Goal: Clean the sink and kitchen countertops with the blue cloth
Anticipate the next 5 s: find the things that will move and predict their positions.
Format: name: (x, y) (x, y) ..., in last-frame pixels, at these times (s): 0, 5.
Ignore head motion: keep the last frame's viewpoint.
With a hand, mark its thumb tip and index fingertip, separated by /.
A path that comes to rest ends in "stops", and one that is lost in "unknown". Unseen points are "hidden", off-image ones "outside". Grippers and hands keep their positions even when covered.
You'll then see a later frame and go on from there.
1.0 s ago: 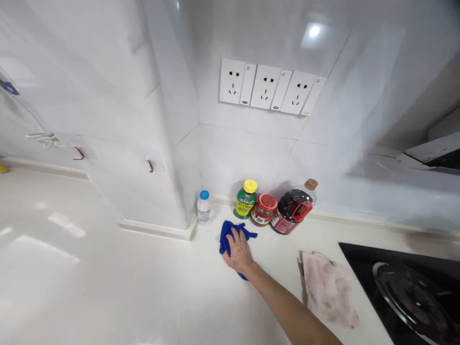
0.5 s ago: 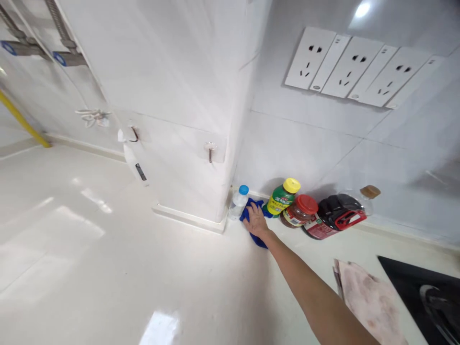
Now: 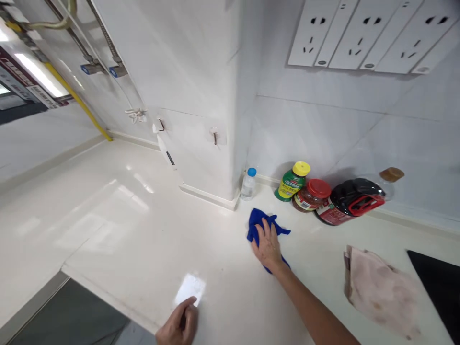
blue cloth: (265, 236) (284, 324)
right hand: (254, 238)/(256, 225) outside/(303, 318)

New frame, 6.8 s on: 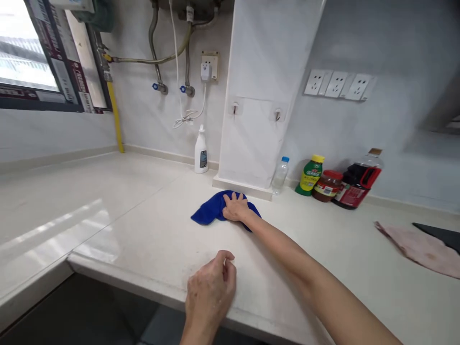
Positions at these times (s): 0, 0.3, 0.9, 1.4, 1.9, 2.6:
blue cloth: (222, 206) (175, 222) (223, 267) (391, 308) (457, 299) (333, 266)
left hand: (223, 266)/(230, 261) (219, 265)/(227, 262) (224, 260)/(216, 240) (393, 309)/(376, 279) outside/(457, 276) (352, 270)/(337, 245)
right hand: (224, 210)/(224, 197) (182, 222)/(173, 208) (236, 294)/(221, 262) outside/(409, 318) outside/(459, 293) (368, 294)/(354, 258)

